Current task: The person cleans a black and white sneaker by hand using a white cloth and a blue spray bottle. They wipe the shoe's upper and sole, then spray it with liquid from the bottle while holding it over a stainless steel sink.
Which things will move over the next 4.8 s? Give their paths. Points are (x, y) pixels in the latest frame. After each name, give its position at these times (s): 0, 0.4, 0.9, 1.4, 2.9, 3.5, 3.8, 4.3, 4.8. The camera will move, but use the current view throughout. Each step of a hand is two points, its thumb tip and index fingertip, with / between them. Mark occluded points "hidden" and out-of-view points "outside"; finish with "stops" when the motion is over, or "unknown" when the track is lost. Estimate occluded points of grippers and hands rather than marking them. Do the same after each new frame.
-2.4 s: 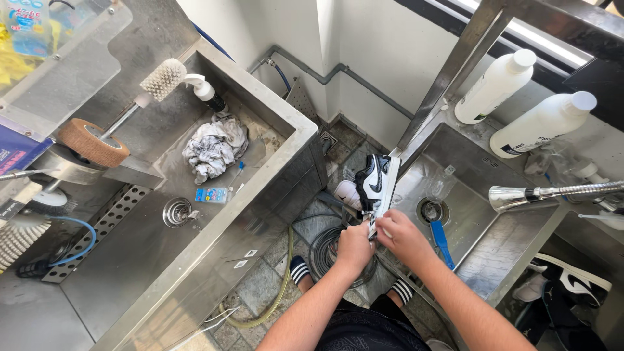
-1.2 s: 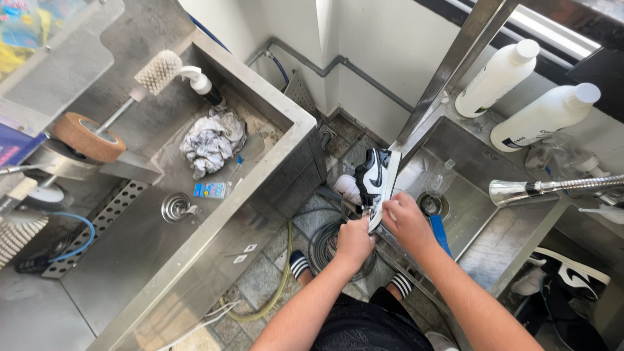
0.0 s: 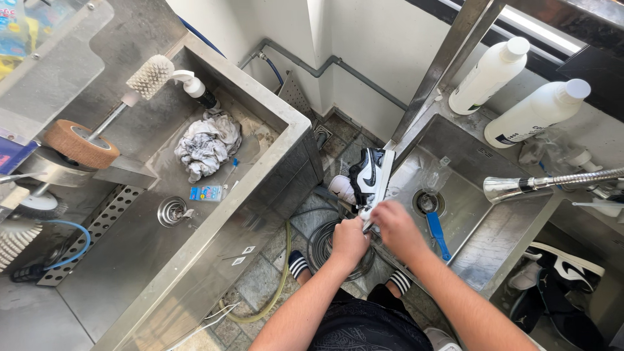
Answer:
black and white sneaker: (371, 183) (370, 183) (373, 183) (373, 184) (394, 204) (414, 203) (413, 203) (412, 201) (405, 201)
small white cleaning sponge: hidden (381, 207) (401, 211) (423, 210) (529, 282) (440, 230) (442, 228) (446, 226) (433, 231)
left hand: (367, 231)/(364, 226) (369, 231)/(363, 219) (371, 233)/(360, 204) (371, 233)/(358, 220) (396, 242)/(391, 223) (419, 241)/(415, 224) stops
right hand: (375, 219)/(376, 214) (379, 205)/(383, 202) (408, 208)/(398, 206) (427, 215)/(427, 213) (523, 281)/(537, 277) (438, 240)/(446, 233) (438, 230)/(442, 221) (436, 228)/(439, 218) (431, 234)/(436, 223)

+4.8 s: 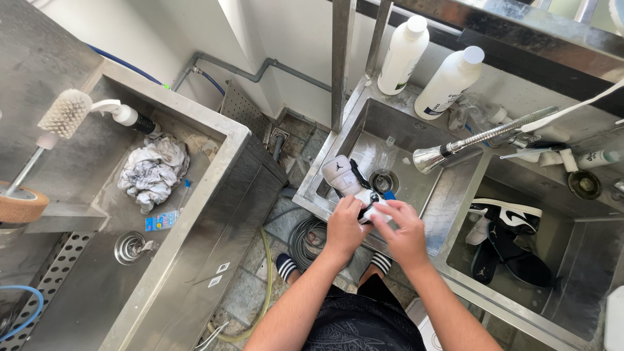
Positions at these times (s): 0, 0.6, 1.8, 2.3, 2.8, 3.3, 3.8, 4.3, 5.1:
small white cleaning sponge: (381, 212) (386, 206) (383, 205) (379, 207) (390, 202) (385, 205) (385, 204) (402, 215) (398, 204)
left hand: (372, 225)/(365, 210) (370, 226)/(365, 209) (370, 225)/(365, 211) (372, 228)/(364, 215) (371, 226)/(364, 214) (371, 222)/(362, 213) (370, 224)/(362, 212) (374, 227)/(365, 213) (376, 240)/(373, 222)
right hand: (380, 215)/(382, 203) (382, 209)/(386, 199) (383, 211)/(380, 205) (380, 216)/(377, 210) (382, 214)/(381, 207) (376, 214)/(375, 208) (379, 210)/(377, 203) (404, 212)/(405, 210) (379, 211)/(388, 202)

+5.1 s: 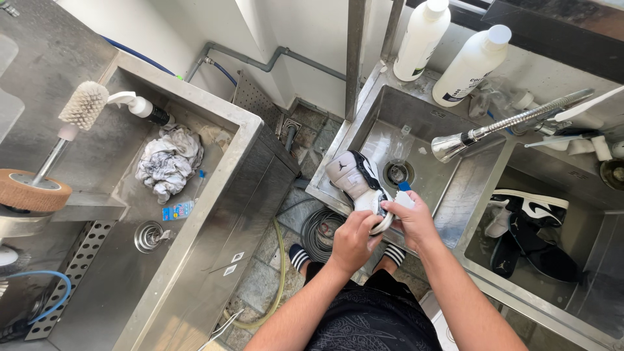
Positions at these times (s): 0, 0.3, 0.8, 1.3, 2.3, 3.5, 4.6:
black and white sneaker: (362, 188) (347, 189) (325, 193) (324, 200) (322, 239) (314, 221) (314, 218)
small white cleaning sponge: (404, 200) (395, 201) (368, 202) (394, 215) (383, 222) (377, 221) (373, 224)
left hand: (381, 235)/(378, 217) (382, 239)/(376, 222) (347, 223)/(344, 185) (357, 222)/(347, 192) (367, 227)/(346, 215) (351, 250)/(345, 205) (351, 250)/(346, 204)
right hand: (385, 206)/(394, 197) (379, 211)/(389, 197) (357, 211)/(364, 199) (387, 213)/(396, 207) (378, 219)/(379, 216) (373, 222)/(374, 215) (369, 222)/(371, 217)

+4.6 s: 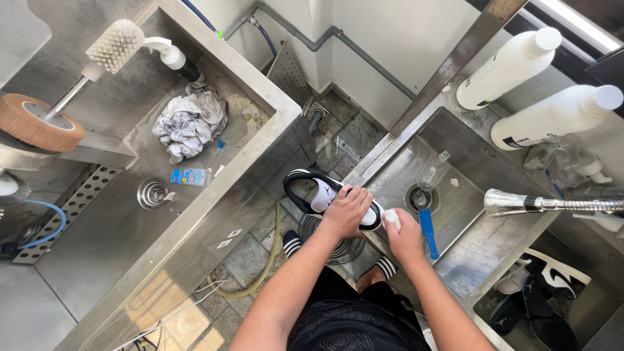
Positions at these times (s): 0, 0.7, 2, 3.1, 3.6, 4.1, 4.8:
black and white sneaker: (331, 199) (335, 202) (333, 197) (348, 192) (354, 194) stops
small white cleaning sponge: (391, 218) (387, 205) (384, 202) (413, 220) (408, 209) (407, 225) (409, 217)
left hand: (362, 239)/(369, 192) (365, 241)/(371, 194) (361, 242)/(369, 196) (379, 230)/(386, 192) (392, 227)/(394, 192) stops
right hand: (387, 216)/(390, 211) (387, 204)/(389, 198) (384, 205)/(385, 198) (417, 221)/(416, 205) (401, 210)/(407, 200) (402, 226)/(407, 212) (403, 217)/(404, 208)

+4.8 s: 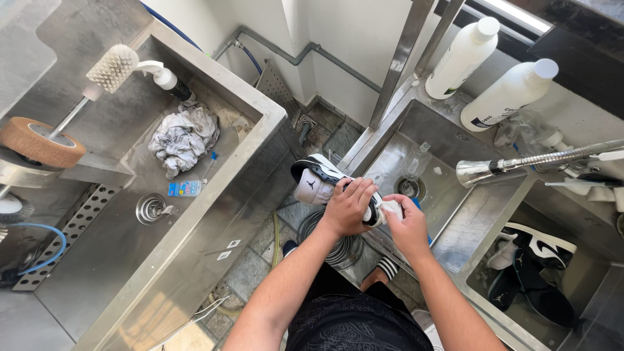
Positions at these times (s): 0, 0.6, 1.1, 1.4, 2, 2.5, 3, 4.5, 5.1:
black and white sneaker: (336, 188) (338, 189) (342, 192) (344, 189) (346, 183) (338, 176) (336, 192) (337, 191) (349, 188)
small white cleaning sponge: (391, 209) (395, 207) (396, 215) (397, 198) (409, 204) (394, 200) (396, 194) (385, 190) (345, 207)
left hand: (376, 219)/(375, 186) (373, 221)/(377, 186) (375, 223)/(379, 189) (373, 226)/(381, 189) (376, 216)/(385, 194) (377, 207)/(378, 194) (360, 206)/(365, 190) (352, 209)/(355, 168) (328, 222)/(317, 179)
right hand: (385, 209)/(386, 200) (390, 206)/(389, 199) (390, 213)/(390, 205) (391, 197)/(392, 190) (413, 208)/(416, 201) (389, 205)/(395, 197) (392, 195)/(397, 190) (385, 203)/(382, 190) (346, 216)/(344, 204)

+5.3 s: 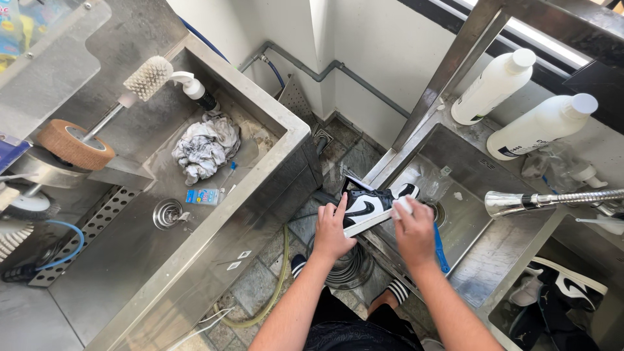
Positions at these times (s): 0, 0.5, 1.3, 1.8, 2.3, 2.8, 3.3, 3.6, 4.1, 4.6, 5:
small white cleaning sponge: (402, 207) (379, 219) (357, 231) (398, 210) (394, 215) (409, 207) (419, 209) (416, 212) (371, 223) (394, 222) (420, 205)
left hand: (352, 237)/(343, 194) (353, 239)/(343, 197) (355, 240)/(340, 200) (354, 240)/(342, 204) (375, 232)/(363, 189) (367, 233)/(347, 197) (395, 230)/(378, 190) (375, 237)/(363, 187) (355, 242)/(339, 198) (344, 239)/(339, 194) (341, 237)/(339, 194)
right hand: (392, 218)/(393, 205) (378, 229)/(374, 216) (368, 235)/(364, 221) (393, 216)/(395, 205) (393, 224)/(393, 211) (403, 215)/(407, 199) (416, 215)/(419, 201) (410, 218)/(416, 206) (366, 236)/(364, 225) (390, 231)/(389, 222) (421, 206)/(421, 200)

